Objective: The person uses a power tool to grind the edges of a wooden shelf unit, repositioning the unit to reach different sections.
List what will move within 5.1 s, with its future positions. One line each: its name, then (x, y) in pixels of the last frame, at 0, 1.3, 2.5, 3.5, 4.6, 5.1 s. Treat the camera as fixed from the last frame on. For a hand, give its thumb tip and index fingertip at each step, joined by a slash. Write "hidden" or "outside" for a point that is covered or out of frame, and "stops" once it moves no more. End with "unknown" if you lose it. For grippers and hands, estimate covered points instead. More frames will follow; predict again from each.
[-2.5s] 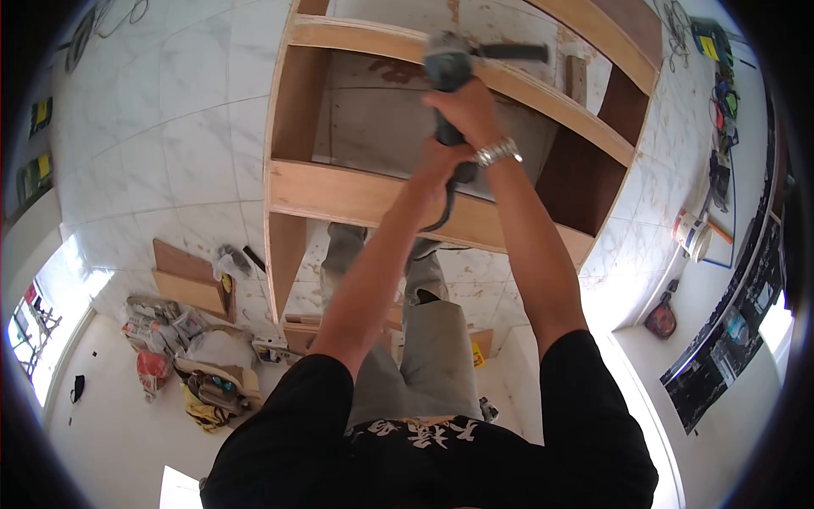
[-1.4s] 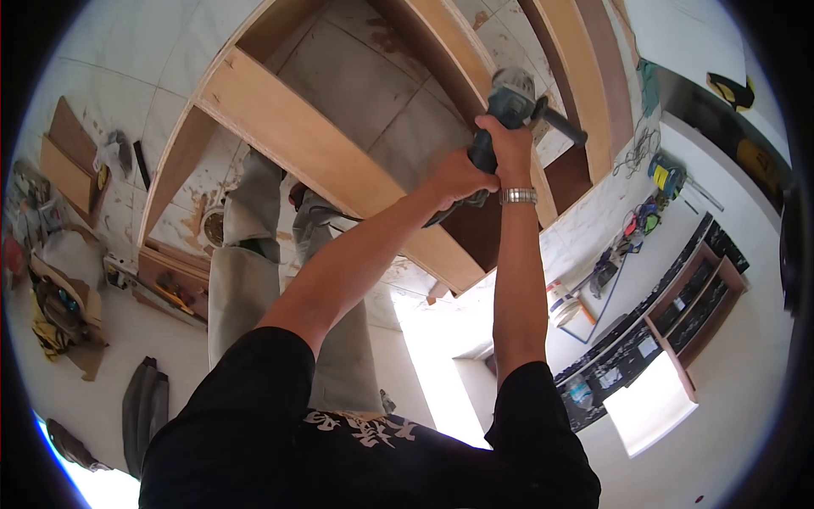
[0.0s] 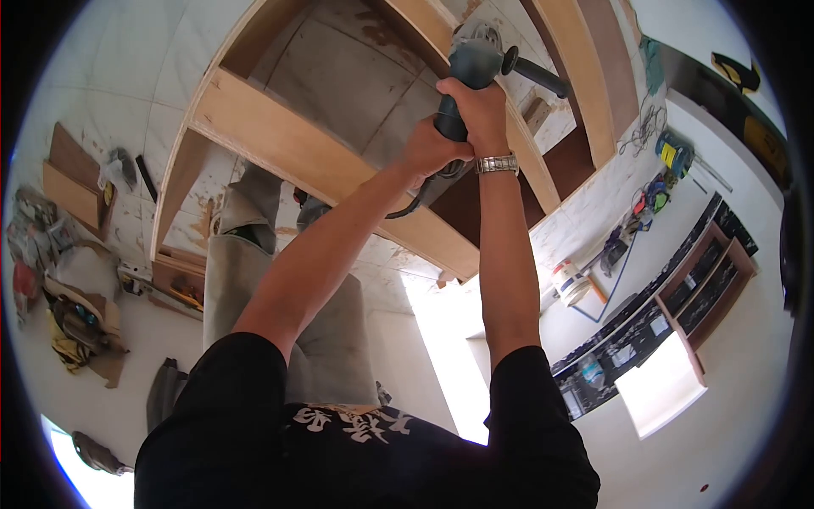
dark teal angle grinder: (471, 74) (477, 80) (444, 42) (459, 51) (462, 59) (433, 30)
left hand: (475, 159)/(469, 143) (460, 158)/(456, 142) (441, 121)/(434, 107) (444, 129)/(443, 116) (448, 136)/(446, 122) (427, 109)/(423, 101)
right hand: (445, 89)/(455, 90) (448, 82)/(457, 87) (415, 47)/(429, 53) (423, 52)/(435, 62) (427, 62)/(438, 71) (399, 38)/(416, 49)

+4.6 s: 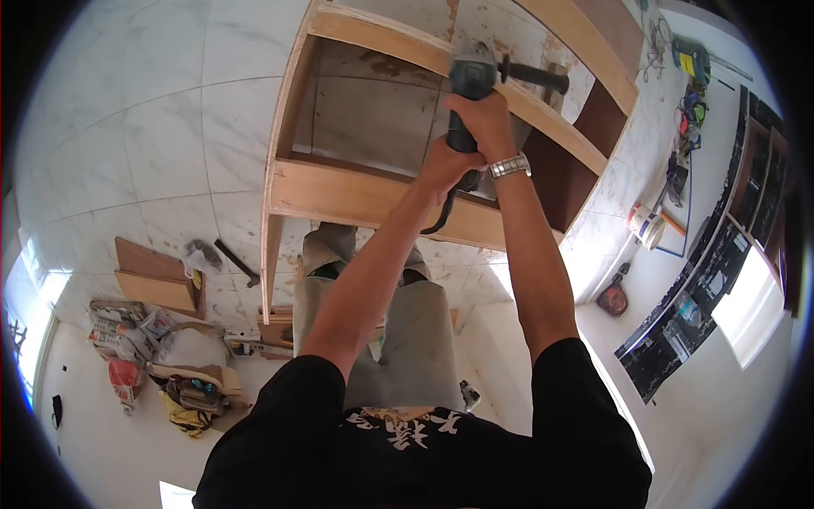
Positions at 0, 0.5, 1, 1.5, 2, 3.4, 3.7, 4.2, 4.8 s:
dark teal angle grinder: (471, 87) (436, 71) (484, 93) (366, 43) (451, 72) (350, 35) (349, 40) (354, 41) (439, 69)
left hand: (486, 160)/(480, 145) (461, 142)/(455, 133) (494, 165)/(489, 154) (412, 114)/(407, 107) (478, 146)/(469, 133) (414, 94)/(405, 85) (413, 99)/(406, 91) (419, 103)/(410, 96) (479, 143)/(472, 132)
right hand: (444, 101)/(456, 102) (413, 91)/(430, 91) (460, 104)/(469, 107) (351, 70)/(371, 67) (427, 89)/(436, 85) (343, 56)/(355, 51) (341, 59)/(354, 54) (340, 66)/(355, 61) (419, 91)/(431, 88)

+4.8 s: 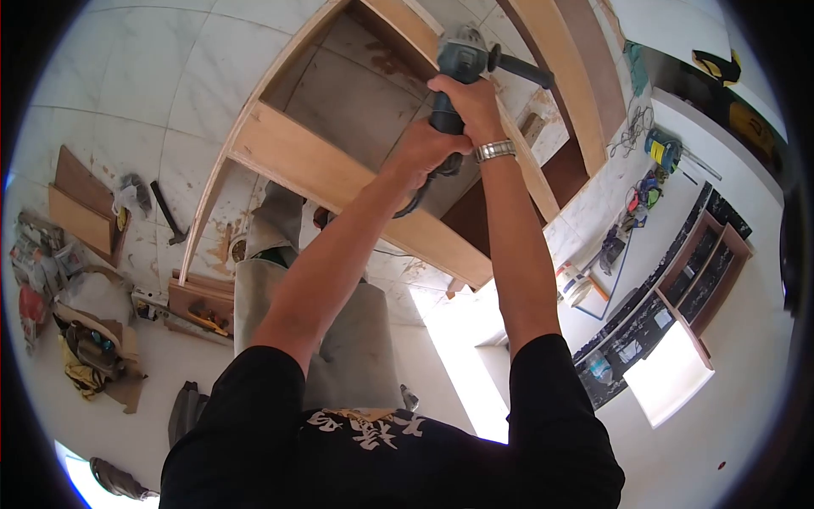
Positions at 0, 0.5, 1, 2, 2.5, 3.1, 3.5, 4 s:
dark teal angle grinder: (459, 71) (451, 74) (442, 69) (484, 120) (448, 77) (441, 67) (421, 41) (501, 143)
left hand: (471, 149)/(464, 138) (461, 148)/(454, 138) (451, 141)/(446, 134) (481, 185)/(476, 175) (463, 152)/(457, 140) (451, 141)/(445, 131) (431, 115)/(427, 110) (500, 205)/(494, 194)
right hand: (433, 83)/(442, 86) (423, 85)/(434, 90) (415, 81)/(428, 87) (458, 125)/(465, 131) (428, 93)/(440, 97) (414, 80)/(426, 86) (394, 61)/(409, 69) (479, 151)/(482, 154)

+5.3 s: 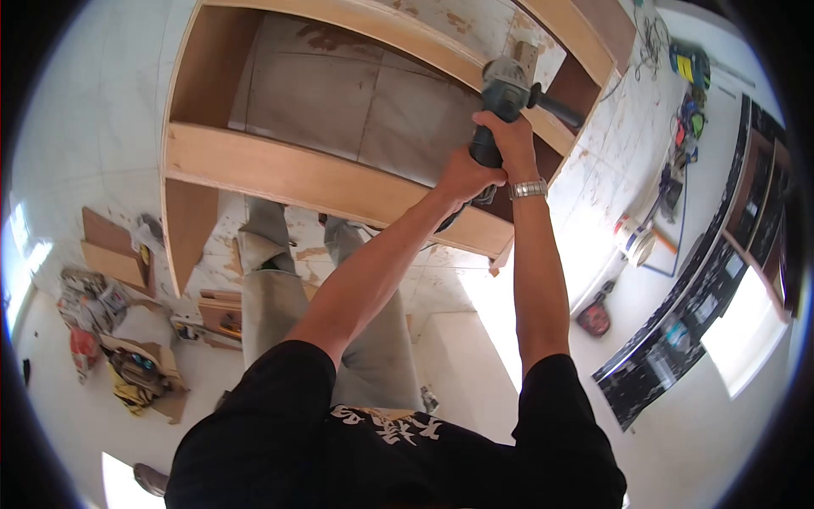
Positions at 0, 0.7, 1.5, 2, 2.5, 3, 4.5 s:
dark teal angle grinder: (501, 107) (493, 90) (469, 76) (449, 69) (452, 69) (438, 58) (469, 76)
left hand: (503, 178)/(498, 167) (504, 166)/(497, 152) (486, 157)/(479, 144) (469, 150)/(462, 139) (468, 151)/(464, 140) (457, 141)/(454, 131) (463, 154)/(462, 143)
right hand: (478, 114)/(486, 114) (473, 103)/(482, 103) (454, 92)/(463, 94) (431, 87)/(444, 89) (431, 84)/(444, 88) (416, 77)/(432, 81) (440, 85)/(451, 93)

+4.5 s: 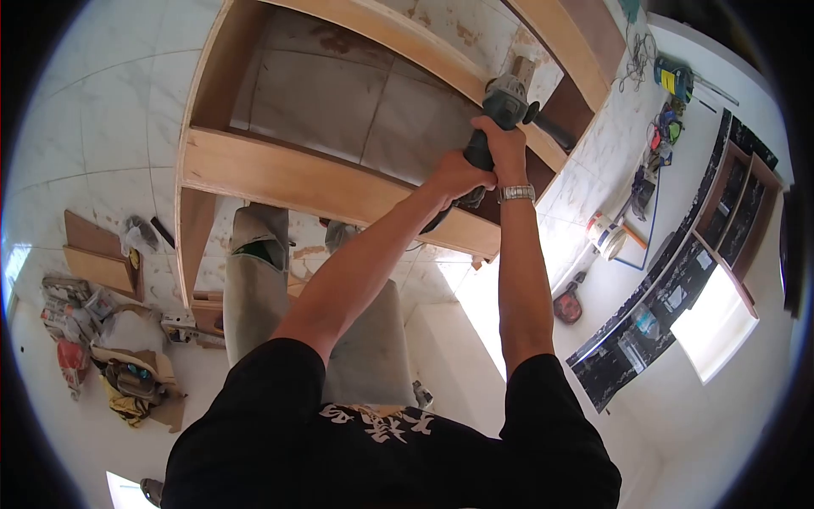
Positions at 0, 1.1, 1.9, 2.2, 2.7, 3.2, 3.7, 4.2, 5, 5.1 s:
dark teal angle grinder: (501, 115) (492, 108) (454, 82) (494, 120) (466, 95) (423, 61) (518, 137) (544, 167) (539, 157) (533, 147)
left hand: (492, 185)/(489, 173) (490, 176)/(485, 167) (462, 153)/(456, 143) (493, 186)/(487, 177) (472, 167)/(467, 156) (439, 136)/(433, 129) (519, 195)/(513, 187) (537, 219)/(534, 212) (538, 212)/(532, 199) (534, 207)/(529, 197)
right hand: (474, 119)/(479, 124) (465, 112)/(471, 118) (429, 95)/(438, 100) (472, 127)/(478, 131) (440, 104)/(449, 110) (394, 80)/(410, 85) (498, 146)/(498, 146) (526, 168)/(527, 171) (525, 165)/(527, 162) (520, 162)/(523, 158)

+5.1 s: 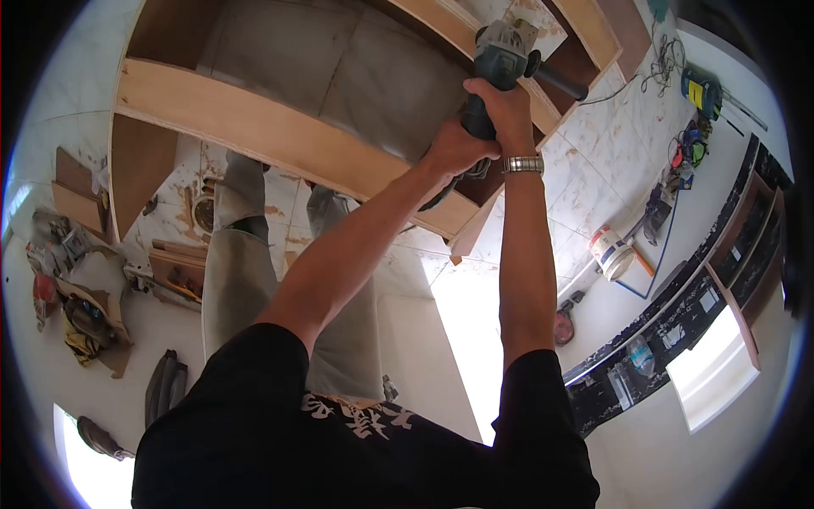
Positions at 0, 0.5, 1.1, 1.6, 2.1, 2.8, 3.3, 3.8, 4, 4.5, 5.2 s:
dark teal angle grinder: (496, 73) (489, 60) (525, 107) (441, 30) (481, 60) (527, 112) outside (479, 61) (451, 39) (439, 38) (502, 127)
left hand: (498, 159)/(494, 146) (492, 146)/(488, 132) (507, 176)/(504, 161) (455, 109)/(449, 100) (480, 133)/(474, 123) (506, 175)/(504, 164) (406, 74)/(402, 68) (476, 133)/(470, 123) (461, 119)/(455, 111) (443, 120)/(439, 105) (476, 200)/(473, 166)
right hand: (474, 88)/(484, 91) (462, 71)/(471, 76) (498, 105)/(502, 110) (412, 43)/(430, 50) (451, 62)/(464, 70) (501, 107)/(506, 118) (358, 14)/(385, 19) (448, 64)/(464, 72) (427, 54)/(453, 58) (418, 55)/(453, 49) (476, 127)/(483, 126)

